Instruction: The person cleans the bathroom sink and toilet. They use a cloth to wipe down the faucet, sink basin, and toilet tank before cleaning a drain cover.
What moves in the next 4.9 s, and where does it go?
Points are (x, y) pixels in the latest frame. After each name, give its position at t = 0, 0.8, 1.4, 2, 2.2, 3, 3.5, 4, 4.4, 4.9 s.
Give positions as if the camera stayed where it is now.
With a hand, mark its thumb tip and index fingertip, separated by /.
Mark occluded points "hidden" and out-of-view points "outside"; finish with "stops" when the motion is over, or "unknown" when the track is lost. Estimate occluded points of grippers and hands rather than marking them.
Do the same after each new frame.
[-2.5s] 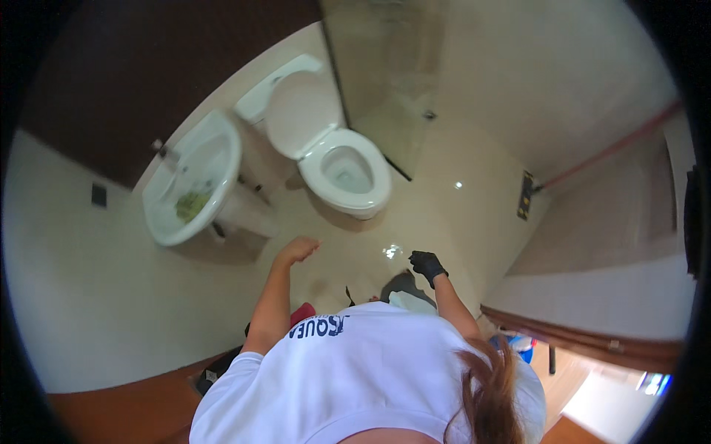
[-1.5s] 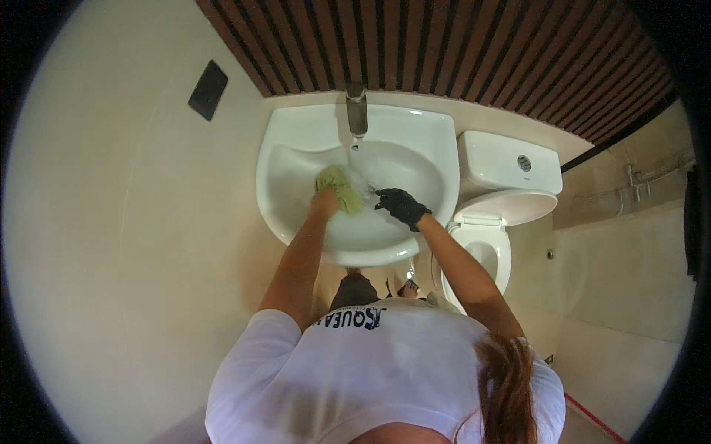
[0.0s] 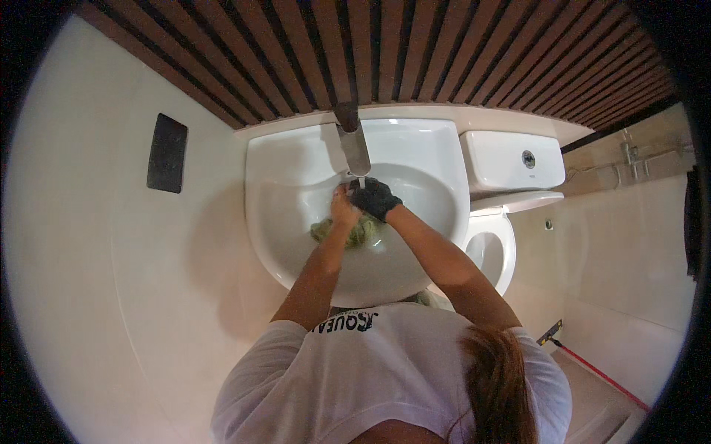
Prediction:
green cloth: (347, 231) (347, 231) (347, 231) (358, 210) (361, 208) (387, 204) (372, 211) (380, 204) (374, 218) (357, 207)
small round metal strainer: hidden (376, 194) (388, 139) stops
left hand: (360, 200)/(351, 185) (375, 195)/(373, 194) (390, 150)/(377, 138) (339, 192)/(336, 194) (333, 193)/(359, 196) (347, 218)/(346, 202) (353, 220)/(348, 197) (374, 222)/(372, 202) (330, 219)/(323, 199) (351, 229)/(339, 204)
right hand: (347, 194)/(349, 187) (418, 155)/(413, 148) (429, 161)/(430, 149) (372, 187)/(372, 187) (344, 207)/(342, 205) (356, 215)/(356, 197) (361, 213)/(361, 204) (395, 202)/(383, 184) (400, 194)/(389, 186) (362, 204)/(364, 202)

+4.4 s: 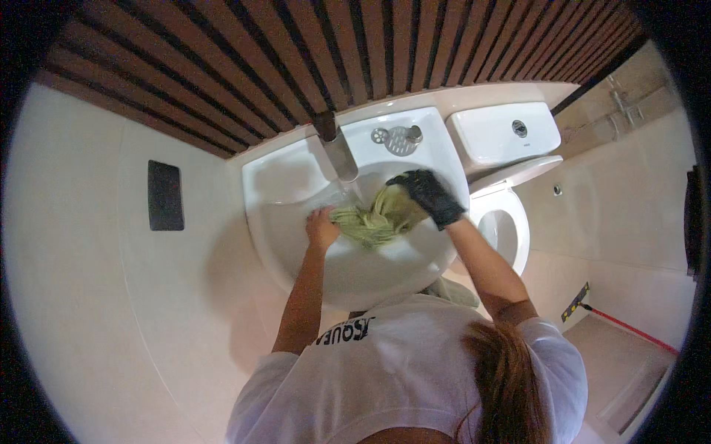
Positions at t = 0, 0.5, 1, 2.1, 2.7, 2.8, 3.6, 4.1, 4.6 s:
green cloth: (375, 219) (357, 211) (354, 213) (345, 234) (365, 219) (366, 217) (364, 233) hidden hidden
left hand: (338, 227)/(327, 210) (360, 233)/(344, 211) (362, 222)/(351, 204) (310, 223)/(340, 213) (346, 199)/(347, 199) (350, 197)/(348, 197) (345, 222)/(345, 217) (382, 207)/(390, 216) (391, 246)/(390, 249)
right hand: (396, 191)/(384, 185) (365, 207)/(366, 205) (369, 196)/(361, 180) (342, 246)/(331, 229) (392, 200)/(392, 195) (389, 198)/(385, 194) (364, 232)/(360, 220) (339, 259)/(338, 248) (354, 271)/(353, 268)

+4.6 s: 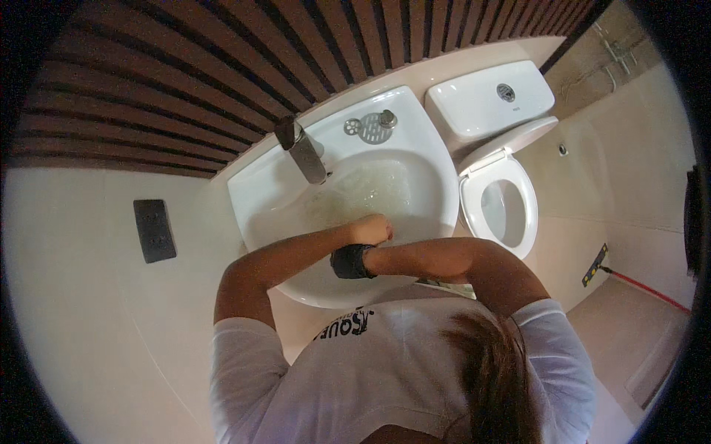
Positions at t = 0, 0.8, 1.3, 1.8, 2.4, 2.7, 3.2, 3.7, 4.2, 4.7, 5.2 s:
green cloth: hidden (352, 222) hidden hidden (345, 230) hidden hidden hidden (418, 226) (419, 231) (413, 230)
metal faucet lever: (287, 132) (287, 132) (287, 132) (301, 138) stops
left hand: (389, 234)/(388, 236) (342, 209)/(350, 207) (353, 176)/(357, 169) (355, 187)/(346, 171) (334, 224)/(328, 222) (322, 200)/(339, 195) (389, 231)/(397, 234) (380, 221)/(385, 222) (362, 203)/(358, 199) (348, 199)/(345, 192) (350, 196)/(351, 192)
right hand: (354, 263)/(353, 259) (361, 176)/(351, 182) (339, 195)/(333, 184) (329, 177)/(323, 166) (347, 213)/(338, 203) (321, 244)/(320, 235) (318, 248)/(321, 256) (346, 267)/(345, 263) (420, 204)/(425, 202) (421, 211)/(418, 202) (421, 213)/(411, 199)

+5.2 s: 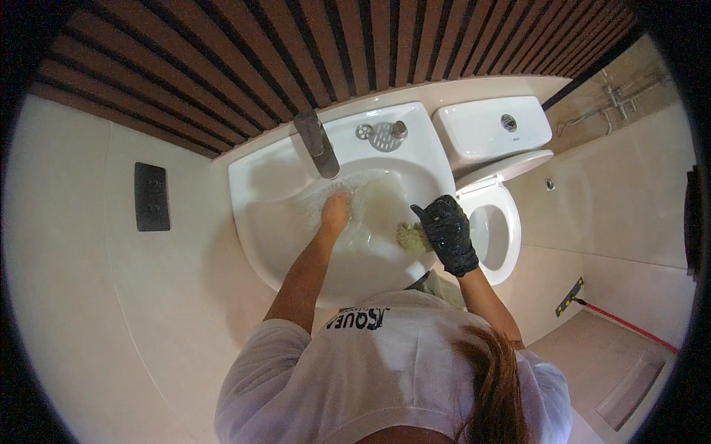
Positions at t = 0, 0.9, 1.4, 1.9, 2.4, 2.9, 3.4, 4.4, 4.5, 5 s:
green cloth: (413, 236) (343, 249) (318, 254) (311, 254) (309, 261) (314, 271) (316, 266) (299, 279) stops
left hand: (344, 201)/(345, 197) (326, 236)/(329, 238) (295, 239)/(299, 243) (290, 239)/(293, 245) (291, 247)/(290, 253) (302, 257)/(294, 260) (306, 252)/(296, 253) (294, 263)/(282, 266) stops
right hand: (422, 222)/(415, 207) (348, 164)/(345, 152) (325, 142)/(321, 135) (338, 178)/(342, 170) (328, 172)/(326, 171) (280, 204)/(272, 188) (350, 196)/(348, 191) (341, 195)/(342, 183) (338, 196)/(339, 184) (346, 195)/(350, 190)

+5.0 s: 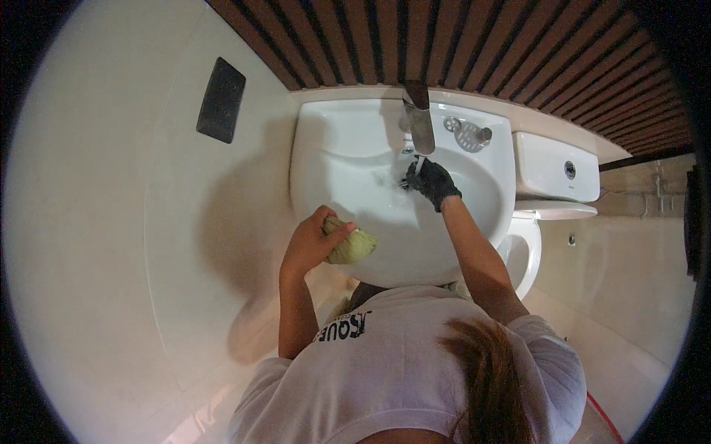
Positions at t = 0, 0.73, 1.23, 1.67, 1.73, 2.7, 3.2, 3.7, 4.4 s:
green cloth: (350, 243) (355, 237) (363, 233) (366, 232) (367, 231) (363, 232) stops
left hand: (349, 227)/(333, 225) (357, 220)/(339, 218) (365, 215)/(347, 214) (370, 214)/(350, 210) (372, 213)/(352, 209) (369, 215)/(349, 209) stops
right hand: (407, 176)/(412, 173) (409, 158)/(398, 157) (410, 160)/(402, 160) (427, 179)/(427, 186) (419, 170)/(418, 177) (384, 188)/(375, 187) (395, 162)/(395, 162) (423, 208)/(417, 215) (407, 167)/(399, 168)

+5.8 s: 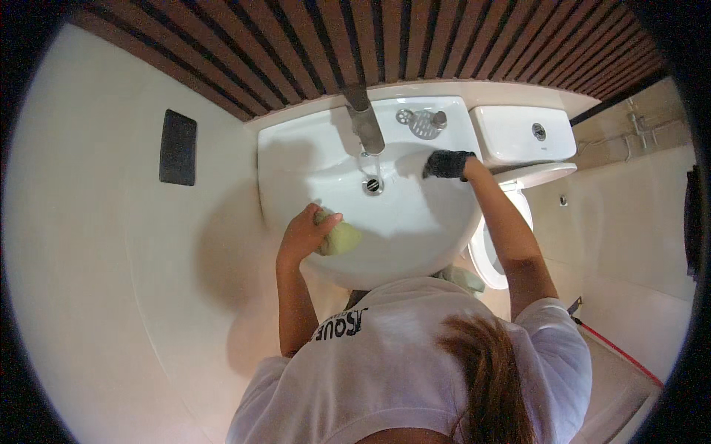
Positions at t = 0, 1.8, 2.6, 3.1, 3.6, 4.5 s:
green cloth: (339, 236) (337, 238) (372, 232) (395, 219) (479, 156) (475, 85)
left hand: (339, 219)/(318, 209) (341, 214)/(321, 218) (379, 208)/(358, 212) (394, 208)/(378, 201) (473, 183)/(469, 155) (430, 140)/(434, 130)
right hand: (431, 173)/(427, 174) (380, 184)/(366, 155) (509, 137)/(510, 140) (518, 130)/(515, 137) (481, 158)/(474, 146) (467, 91)/(473, 77)

